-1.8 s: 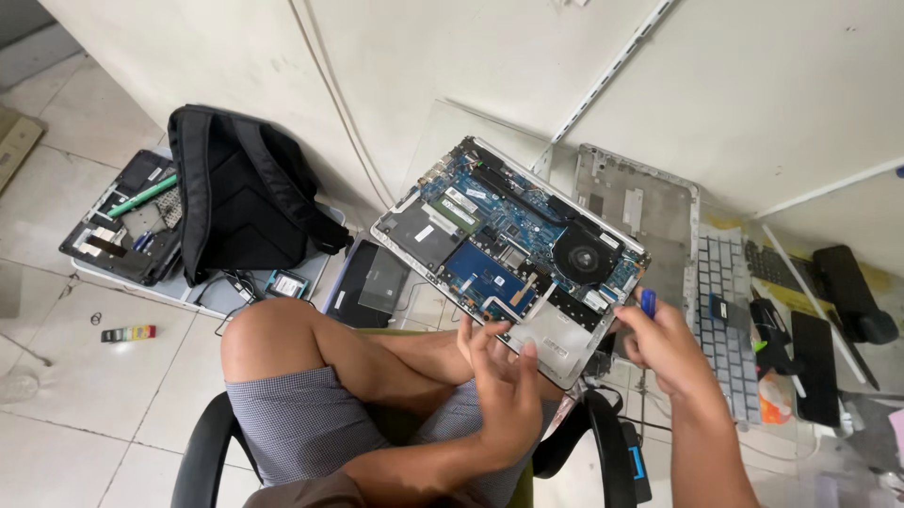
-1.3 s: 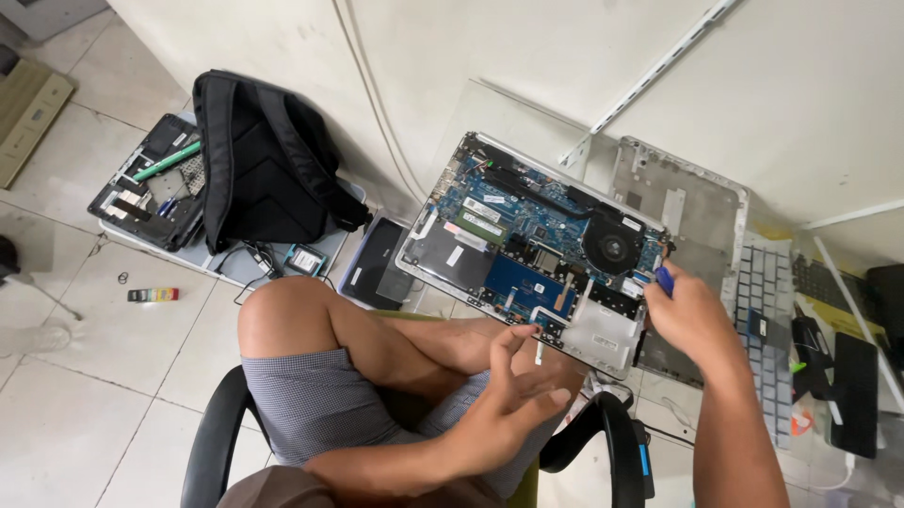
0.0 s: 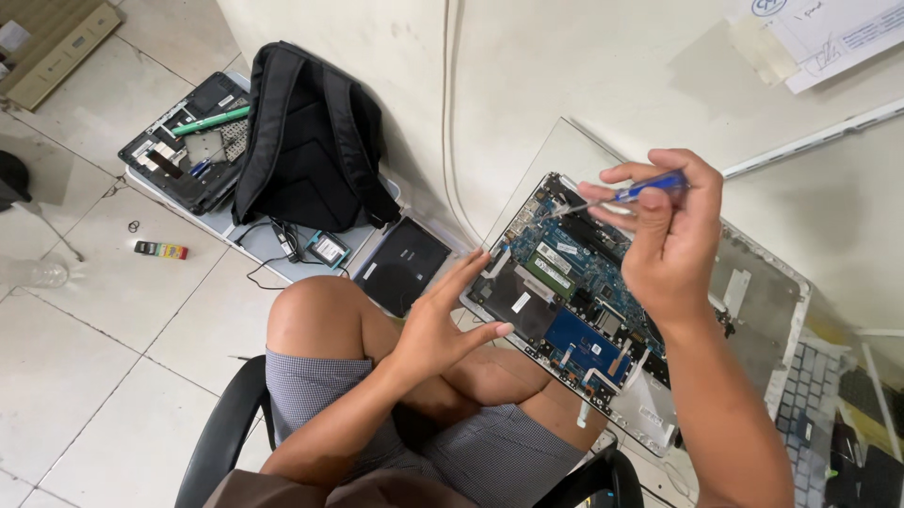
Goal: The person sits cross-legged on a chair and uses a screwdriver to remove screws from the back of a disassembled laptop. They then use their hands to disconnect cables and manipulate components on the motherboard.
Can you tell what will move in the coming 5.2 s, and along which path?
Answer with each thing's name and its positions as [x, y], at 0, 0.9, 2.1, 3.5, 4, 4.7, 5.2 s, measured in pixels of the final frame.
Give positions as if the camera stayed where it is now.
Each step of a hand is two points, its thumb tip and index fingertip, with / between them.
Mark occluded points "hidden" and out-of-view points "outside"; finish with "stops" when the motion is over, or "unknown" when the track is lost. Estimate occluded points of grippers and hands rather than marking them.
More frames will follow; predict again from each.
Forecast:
blue-handled screwdriver: [621, 196] [636, 135] [636, 119] [645, 124] [629, 116] [634, 122] [627, 116]
left hand: [509, 330]/[489, 254] [507, 324]/[487, 251] [613, 145]/[592, 153] [640, 145]/[614, 147] [626, 143]/[606, 146] [638, 139]/[620, 141] [630, 133]/[585, 137]
right hand: [654, 189]/[652, 163] [675, 105]/[681, 99] [662, 87]/[642, 34] [664, 97]/[669, 31] [642, 63]/[696, 94] [665, 86]/[657, 100] [677, 96]/[627, 81]

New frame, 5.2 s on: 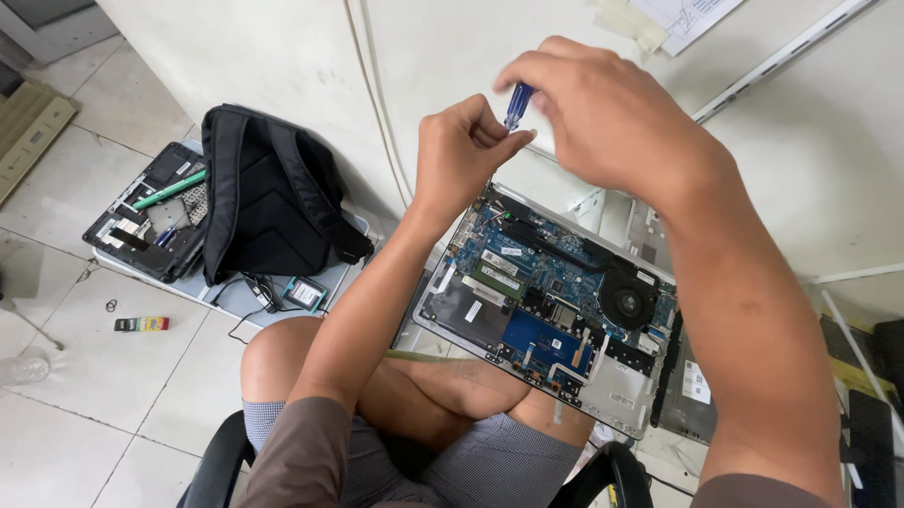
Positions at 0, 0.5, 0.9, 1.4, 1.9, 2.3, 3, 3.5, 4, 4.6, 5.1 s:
blue-handled screwdriver: [511, 123] [527, 123] [539, 124] [570, 167] [600, 153] outside outside [835, 322] [813, 283] [812, 281] [799, 270]
left hand: [529, 136]/[488, 146] [525, 140]/[516, 145] [516, 151]/[519, 151] [500, 205]/[496, 194] [496, 195]/[482, 195] [648, 344]/[645, 340] [672, 307]/[681, 314] [583, 270]/[580, 246] [584, 279]/[591, 237] [580, 277]/[591, 238] [765, 285]/[743, 288]
right hand: [547, 98]/[503, 91] [496, 111]/[527, 58] [515, 111]/[551, 67] [571, 140]/[567, 121] [627, 129]/[610, 114] outside outside outside [889, 280]/[888, 257] [873, 267]/[882, 242] [810, 258]/[785, 211]

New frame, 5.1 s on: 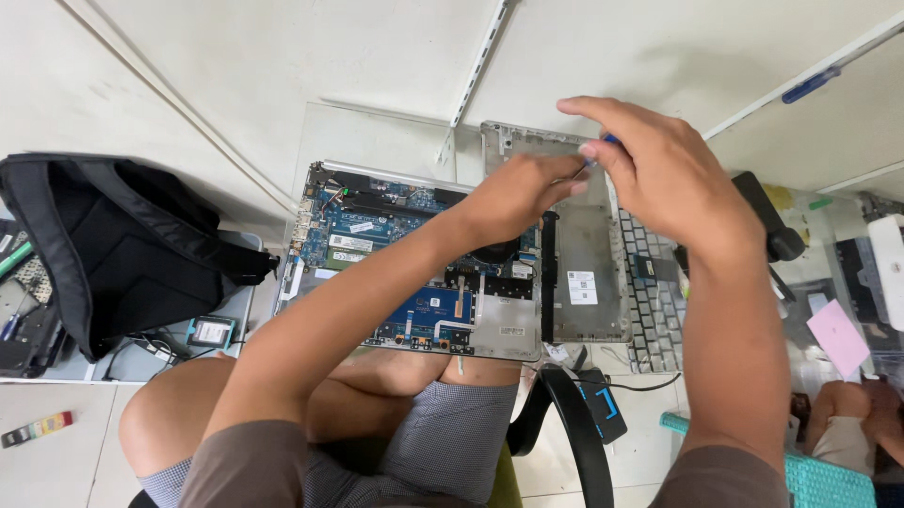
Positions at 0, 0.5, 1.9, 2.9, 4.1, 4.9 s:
blue-handled screwdriver: [590, 161] [598, 156] [604, 161] [683, 157] [610, 159] [600, 155]
left hand: [581, 184]/[567, 193] [599, 169]/[580, 181] [619, 191]/[587, 177] [567, 225]/[565, 217] [499, 208]/[494, 197] [502, 211]/[501, 189]
right hand: [595, 146]/[563, 106] [619, 121]/[609, 112] [623, 123]/[628, 119] [761, 123]/[746, 110] [647, 129]/[655, 105] [622, 116]/[635, 114]

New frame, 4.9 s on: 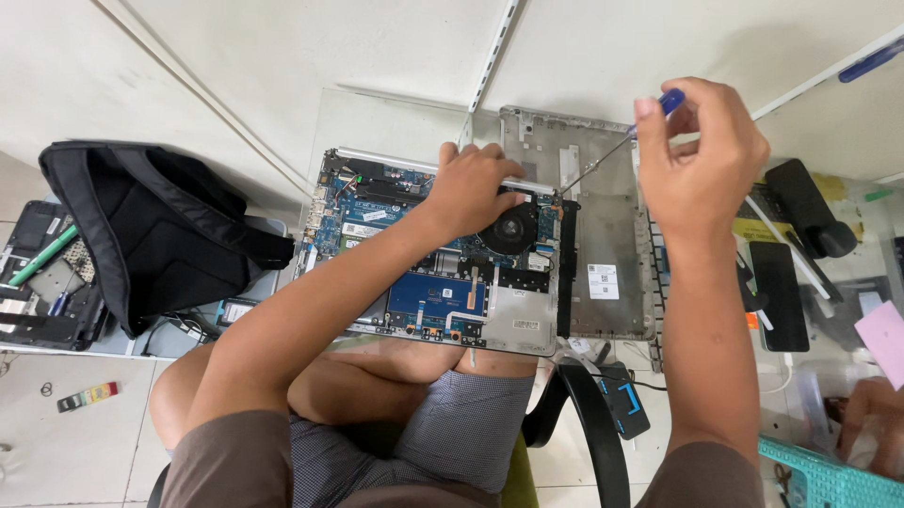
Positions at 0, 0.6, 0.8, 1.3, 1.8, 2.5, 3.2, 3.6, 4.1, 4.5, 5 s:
blue-handled screwdriver: [626, 138] [636, 145] [642, 136] [638, 142] [635, 137] [641, 147] [834, 199] [793, 234] [558, 177] [350, 116] [326, 103]
left hand: [522, 198]/[522, 175] [625, 160]/[619, 159] [637, 158]/[601, 161] [650, 164]/[606, 161] [649, 170]/[609, 150] [563, 200]/[560, 195] [592, 276]/[600, 261] [589, 252]/[590, 262] [307, 173]/[301, 141] [311, 180]/[306, 137] [304, 176]/[317, 148]
right hand: [650, 95]/[666, 92] [669, 98]/[688, 77] [675, 86]/[668, 97] [670, 104]/[683, 113] [656, 104]/[670, 100] [692, 124]/[682, 72] outside outside [610, 158]/[646, 134] [365, 86]/[381, 44] [327, 68]/[342, 35]

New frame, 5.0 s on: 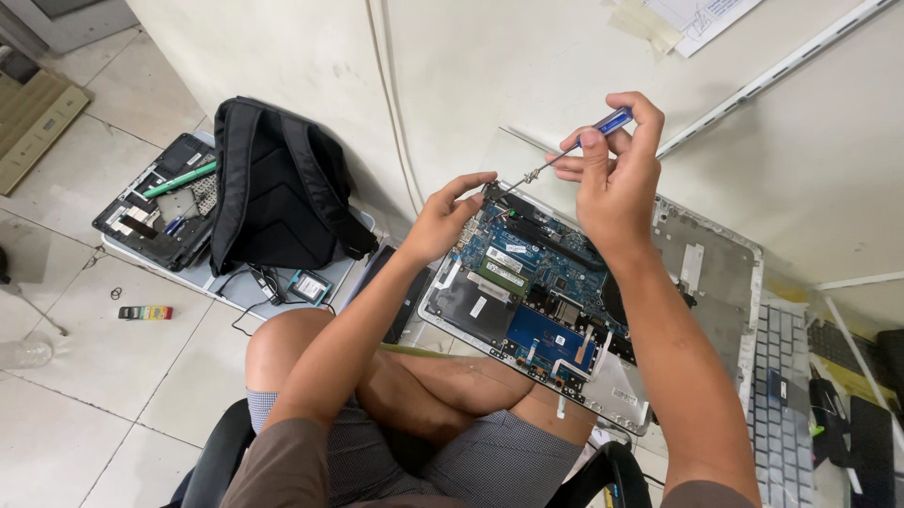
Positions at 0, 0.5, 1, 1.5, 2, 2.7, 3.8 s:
blue-handled screwdriver: [568, 151] [559, 146] [535, 140] [534, 129] [535, 140] [556, 143] outside
left hand: [480, 196]/[495, 176] [479, 196]/[495, 179] [515, 153]/[536, 130] [544, 141]/[519, 144] [556, 164]/[536, 154] [500, 200]/[491, 198] [687, 389]/[664, 404]
right hand: [590, 126]/[606, 104] [576, 122]/[593, 100] [546, 102]/[532, 105] [546, 90]/[573, 108] [537, 102]/[542, 103] [581, 113]/[568, 93] outside

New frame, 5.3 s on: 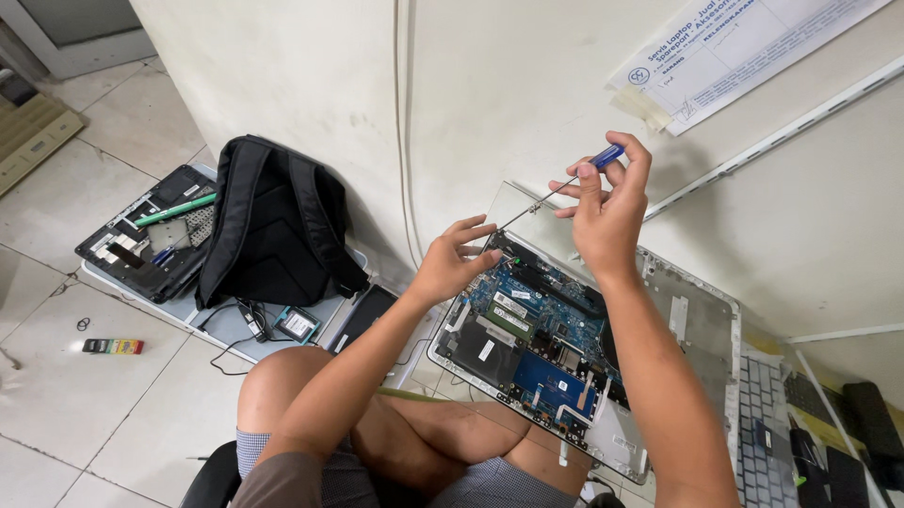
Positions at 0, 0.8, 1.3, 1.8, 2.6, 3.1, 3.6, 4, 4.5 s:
blue-handled screwdriver: [561, 188] [553, 182] [545, 173] [546, 171] [564, 177] [568, 185] [568, 186] [557, 180] [549, 176]
left hand: [499, 257]/[495, 227] [497, 256]/[501, 225] [541, 186]/[553, 177] [550, 180]/[526, 191] [565, 195]/[552, 184] [565, 200]/[554, 190] [560, 194]/[566, 194] [563, 189]/[539, 189] [559, 193]/[544, 192]
right hand: [593, 162]/[613, 135] [573, 158]/[597, 130] [567, 145]/[545, 138] [566, 131]/[578, 145] [567, 143]/[579, 147] [573, 142]/[601, 156] [576, 152]/[600, 109] [594, 159]/[558, 153] [544, 161]/[558, 130]

